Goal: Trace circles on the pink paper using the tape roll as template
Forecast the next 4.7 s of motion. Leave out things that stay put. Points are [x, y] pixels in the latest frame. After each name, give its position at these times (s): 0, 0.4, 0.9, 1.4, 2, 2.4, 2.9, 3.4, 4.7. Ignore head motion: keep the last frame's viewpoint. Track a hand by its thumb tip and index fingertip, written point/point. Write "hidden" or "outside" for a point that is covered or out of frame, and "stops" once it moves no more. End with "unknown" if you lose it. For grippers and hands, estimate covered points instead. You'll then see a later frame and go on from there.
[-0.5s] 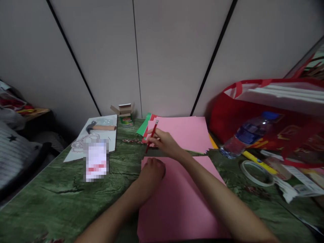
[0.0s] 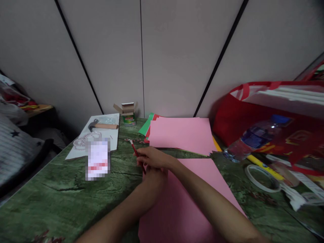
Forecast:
thin tape roll: [159, 172] [160, 172] [159, 172] [159, 171] [158, 170] [158, 169] [156, 166] [176, 169] [175, 166]
red pencil: [138, 157] [139, 154] [144, 149] [152, 143] [208, 153] [251, 215] [242, 216] [235, 214] [192, 162]
stack of pink paper sheets: [186, 196] [186, 196] [186, 196] [186, 196] [186, 196] [186, 196] [185, 194] [180, 190] [178, 189]
right hand: [138, 160]/[137, 162] [139, 156]/[137, 158] [143, 149]/[144, 152] [151, 143]/[150, 146] [209, 152]/[207, 152] [232, 224]/[236, 212] [222, 235]/[227, 213] [214, 226]/[221, 213] [188, 166]/[185, 166]

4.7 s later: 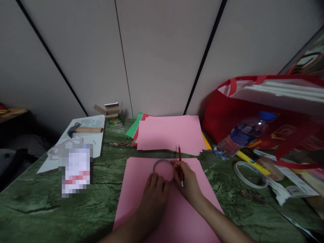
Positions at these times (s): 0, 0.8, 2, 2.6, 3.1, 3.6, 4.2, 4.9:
red pencil: [181, 166] [182, 146] [159, 144] [167, 143] [176, 146] [188, 155] [198, 182] [189, 218]
left hand: [161, 190]/[168, 184] [163, 189]/[169, 182] [166, 190]/[168, 182] [166, 189]/[169, 181] [159, 188]/[167, 183] [158, 189]/[170, 181] [159, 184]/[171, 181] [159, 182]/[170, 182]
right hand: [177, 171]/[174, 170] [181, 144]/[176, 144] [157, 145]/[157, 147] [163, 143]/[165, 146] [171, 145]/[173, 149] [183, 153]/[184, 156] [186, 177]/[184, 178] [183, 208]/[172, 197]

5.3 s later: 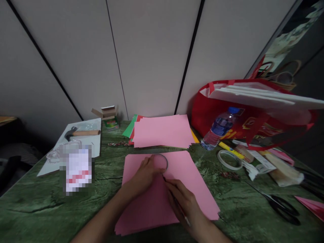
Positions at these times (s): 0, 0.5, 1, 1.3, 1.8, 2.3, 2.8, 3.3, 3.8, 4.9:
red pencil: [175, 200] [167, 198] [170, 197] [188, 182] [166, 141] [152, 142] [148, 147] [141, 157] [140, 154] [194, 147]
left hand: [156, 172]/[165, 171] [157, 174]/[167, 172] [155, 173]/[166, 171] [152, 174]/[166, 171] [155, 177]/[164, 171] [156, 178]/[164, 171] [164, 184]/[168, 175] [160, 191]/[169, 174] [161, 191]/[169, 174] [161, 182]/[164, 173]
right hand: [171, 197]/[161, 182] [163, 197]/[154, 182] [168, 195]/[157, 188] [180, 179]/[176, 177] [162, 144]/[163, 141] [149, 143]/[152, 142] [145, 148]/[146, 147] [143, 159]/[138, 160] [141, 155]/[138, 157] [189, 148]/[190, 149]

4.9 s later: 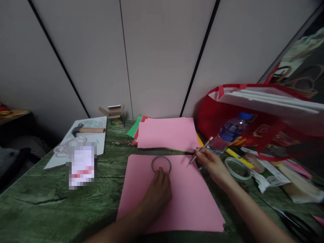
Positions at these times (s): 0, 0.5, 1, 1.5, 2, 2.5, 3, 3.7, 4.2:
thin tape roll: [161, 166] [177, 169] [185, 167] stops
red pencil: [199, 152] [214, 163] [213, 162] [195, 136] [185, 140] [181, 141] [177, 144] [177, 142] [185, 139]
left hand: [164, 185]/[167, 176] [175, 191]/[181, 185] [188, 186]/[191, 182] [184, 185]/[191, 177] [186, 181]/[190, 177] [185, 182]/[189, 178] [186, 185]/[188, 179] stops
right hand: [195, 152]/[195, 153] [216, 166]/[213, 167] [213, 159]/[210, 160] [192, 135]/[192, 137] [182, 142]/[183, 141] [179, 143]/[177, 142] [176, 146]/[173, 144] [177, 144]/[172, 139] [183, 142]/[180, 141]

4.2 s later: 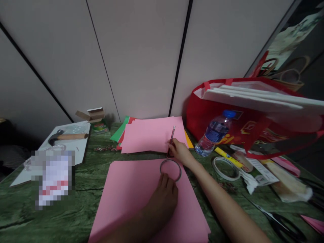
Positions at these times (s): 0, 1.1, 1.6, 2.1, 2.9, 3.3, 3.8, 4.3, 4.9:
red pencil: [171, 142] [203, 162] [191, 175] [191, 173] [198, 164] [198, 166] [203, 194] [194, 214] [167, 205]
left hand: [171, 193]/[174, 186] [168, 191]/[173, 187] [166, 184]/[172, 184] [168, 175]/[174, 171] [171, 172]/[175, 172] [171, 174]/[175, 172] [170, 180]/[174, 171] [169, 180]/[174, 171] [170, 180]/[176, 168]
right hand: [169, 145]/[167, 144] [193, 162]/[192, 161] [186, 170]/[180, 169] [186, 169]/[182, 168] [195, 162]/[189, 164] [194, 164]/[190, 171] [195, 190]/[191, 187] [185, 207]/[180, 203] [171, 199]/[161, 193]

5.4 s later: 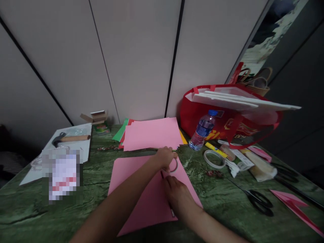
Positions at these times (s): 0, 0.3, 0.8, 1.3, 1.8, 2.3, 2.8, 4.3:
thin tape roll: [170, 163] [169, 164] [169, 164] [169, 164] [169, 164] [170, 164] hidden [171, 185]
red pencil: [168, 193] [178, 203] [163, 191] [152, 180] [160, 187] [189, 205] [196, 203] [190, 166]
right hand: [169, 185]/[163, 185] [182, 195]/[170, 191] [170, 189]/[159, 181] [158, 178]/[153, 170] [166, 192]/[159, 183] [183, 214]/[177, 198] [182, 213]/[187, 196] [186, 163]/[182, 164]

